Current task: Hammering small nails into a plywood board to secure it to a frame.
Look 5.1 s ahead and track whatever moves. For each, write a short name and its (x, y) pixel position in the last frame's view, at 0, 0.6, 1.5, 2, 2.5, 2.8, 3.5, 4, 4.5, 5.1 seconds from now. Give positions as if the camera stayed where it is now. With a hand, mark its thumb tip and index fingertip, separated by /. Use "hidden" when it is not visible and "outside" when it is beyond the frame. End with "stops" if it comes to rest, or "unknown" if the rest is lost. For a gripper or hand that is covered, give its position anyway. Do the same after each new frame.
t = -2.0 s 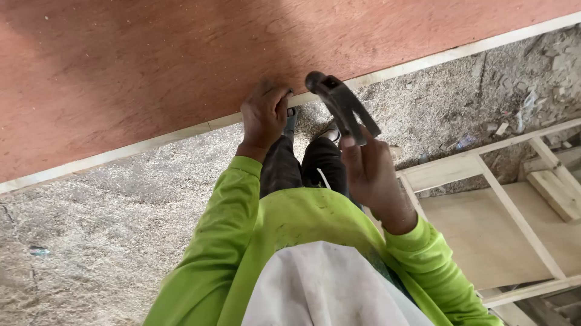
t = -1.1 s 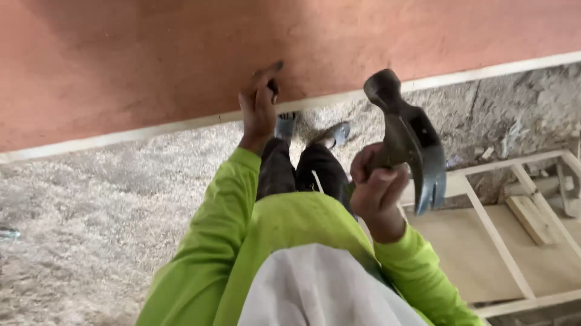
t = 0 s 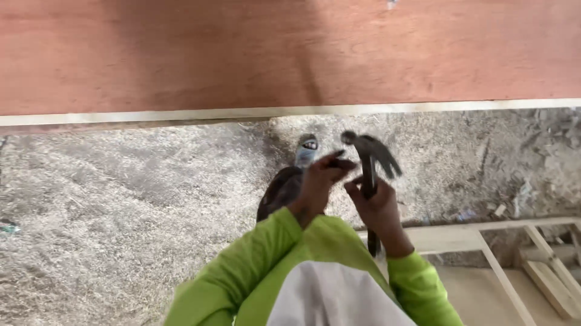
claw hammer: (369, 163) (316, 232) (232, 170) (237, 157) (234, 101) (218, 123) (207, 119) (266, 90) (364, 73) (357, 60)
left hand: (342, 169)/(345, 153) (307, 228)/(312, 210) (194, 105)/(197, 109) (218, 91)/(223, 92) (222, 94)/(224, 93) (204, 84)/(214, 59) (195, 85)/(209, 59) (242, 22)/(247, 21) outside outside
right hand: (349, 186)/(354, 189) (297, 250)/(299, 244) (207, 184)/(213, 192) (217, 165)/(215, 174) (221, 124)/(222, 138) (205, 130)/(209, 129) (194, 109)/(202, 105) (263, 108)/(263, 122) (368, 82)/(357, 96) (359, 72)/(354, 80)

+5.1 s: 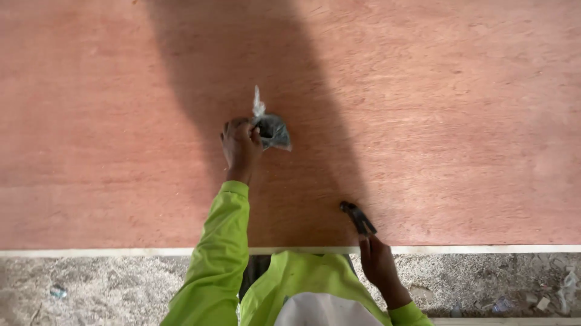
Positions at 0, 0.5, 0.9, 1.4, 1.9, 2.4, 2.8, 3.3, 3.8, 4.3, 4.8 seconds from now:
claw hammer: (360, 223) (313, 236) (232, 256) outside outside outside (209, 321) (217, 307) (213, 284) (215, 309) (217, 260)
handful of small dark nails: hidden (230, 191) (212, 262) outside outside outside (187, 308) (208, 252) (189, 243) (172, 235) (181, 249)
left hand: (256, 131)/(255, 130) (236, 197)/(240, 195) (211, 266)/(212, 270) (207, 319)/outside outside outside (196, 313)/(194, 311) (208, 251)/(210, 251) (202, 253)/(207, 248) (168, 248)/(175, 231) (180, 260)/(187, 246)
right hand: (362, 237)/(359, 237) (295, 245)/(299, 253) (211, 271)/(217, 270) outside outside outside outside (204, 325)/(204, 321) (198, 308)/(196, 316) (191, 324)/(196, 323) (211, 283)/(215, 290)

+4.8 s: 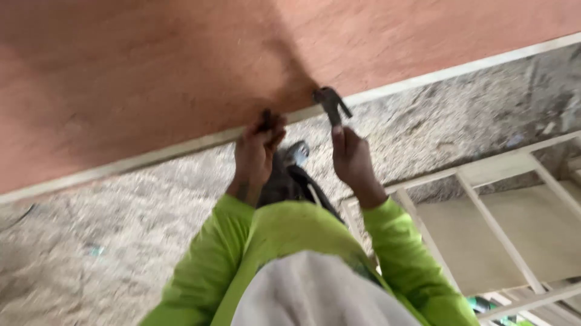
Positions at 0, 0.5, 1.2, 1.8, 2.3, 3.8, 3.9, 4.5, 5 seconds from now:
claw hammer: (332, 109) (328, 140) (309, 147) (291, 138) (277, 127) (276, 124) (274, 123) (243, 167) (215, 194)
handful of small dark nails: (266, 121) (308, 150) (250, 140) hidden hidden (175, 187) (158, 189) (133, 175) (109, 162)
left hand: (271, 134)/(270, 118) (308, 155)/(310, 138) (259, 140)/(263, 140) (251, 125)/(251, 124) (250, 123)/(250, 118) (180, 192)/(182, 187) (163, 184)/(165, 180) (94, 172)/(94, 169) (120, 163)/(118, 160)
right hand: (338, 134)/(336, 146) (312, 161)/(318, 166) (295, 173)/(308, 181) (295, 161)/(289, 170) (283, 146)/(291, 155) (278, 140)/(288, 152) (280, 140)/(291, 153) (231, 187)/(242, 196) (206, 216)/(218, 213)

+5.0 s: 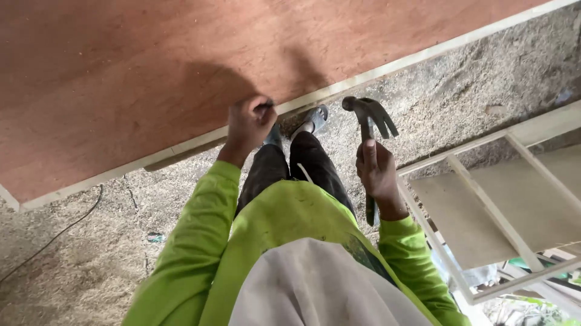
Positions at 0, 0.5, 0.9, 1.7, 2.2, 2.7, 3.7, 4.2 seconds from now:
claw hammer: (367, 129) (355, 125) (321, 114) (314, 116) (298, 116) (399, 58) outside (529, 4)
handful of small dark nails: (263, 108) hidden hidden (250, 91) (248, 94) hidden hidden hidden
left hand: (273, 108)/(271, 106) (280, 99)/(281, 98) (271, 105)/(277, 101) (248, 97)/(256, 91) (246, 101)/(254, 95) (261, 42)/(274, 42) outside outside
right hand: (369, 147)/(360, 153) (360, 142)/(351, 165) (327, 137)/(327, 154) (308, 131)/(308, 138) (308, 134)/(310, 139) (399, 78)/(392, 93) (530, 6)/(507, 23) (526, 11)/(500, 31)

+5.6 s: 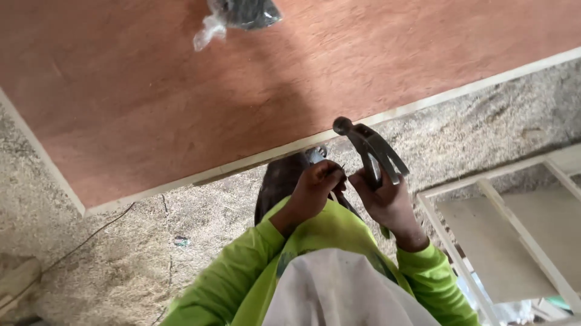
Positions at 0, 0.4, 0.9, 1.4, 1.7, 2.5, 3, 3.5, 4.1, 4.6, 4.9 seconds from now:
claw hammer: (372, 158) (354, 177) (317, 184) (346, 175) (336, 175) (298, 160) (301, 165) (279, 149) (280, 161) (239, 192) (166, 220)
handful of small dark nails: (340, 170) (321, 189) (299, 211) (245, 164) (257, 148) hidden hidden hidden (137, 185) (90, 200) (103, 200)
left hand: (339, 173)/(342, 178) (310, 216)/(298, 220) (311, 217)/(308, 209) (259, 160)/(256, 157) (257, 148)/(258, 147) (254, 156)/(252, 144) (194, 138)/(193, 123) (203, 140)/(199, 143) (147, 184)/(145, 180) (93, 203)/(94, 195) (106, 200)/(106, 201)
right hand: (354, 180)/(360, 169) (342, 202)/(346, 205) (311, 201)/(319, 209) (333, 193)/(341, 200) (324, 196)/(333, 202) (302, 185)/(300, 190) (299, 187)/(299, 185) (286, 166)/(297, 175) (278, 174)/(288, 190) (232, 209)/(243, 216) (161, 244)/(182, 252)

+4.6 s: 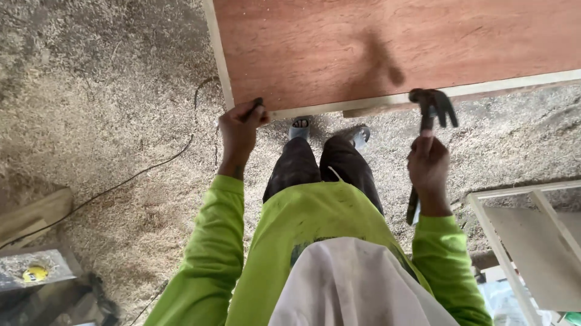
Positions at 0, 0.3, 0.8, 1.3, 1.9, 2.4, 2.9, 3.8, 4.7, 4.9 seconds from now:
claw hammer: (428, 120) (377, 128) (337, 121) (314, 113) (308, 118) (322, 103) (447, 89) (483, 68) (413, 120) (399, 114)
handful of small dark nails: (256, 105) (283, 104) hidden hidden (254, 102) (252, 103) hidden hidden hidden hidden
left hand: (259, 109)/(259, 101) (286, 104)/(285, 105) (289, 104)/(286, 105) (286, 108)/(283, 103) (257, 107)/(246, 70) (253, 113)/(243, 76) (308, 54)/(311, 42) outside (351, 95)/(353, 92) (351, 96)/(353, 94)
right hand: (424, 134)/(413, 150) (377, 149)/(375, 168) (339, 146)/(341, 153) (320, 143)/(335, 155) (316, 136)/(323, 140) (317, 127)/(319, 135) (444, 101)/(431, 120) (480, 88)/(462, 110) (413, 140)/(401, 168) (399, 140)/(390, 145)

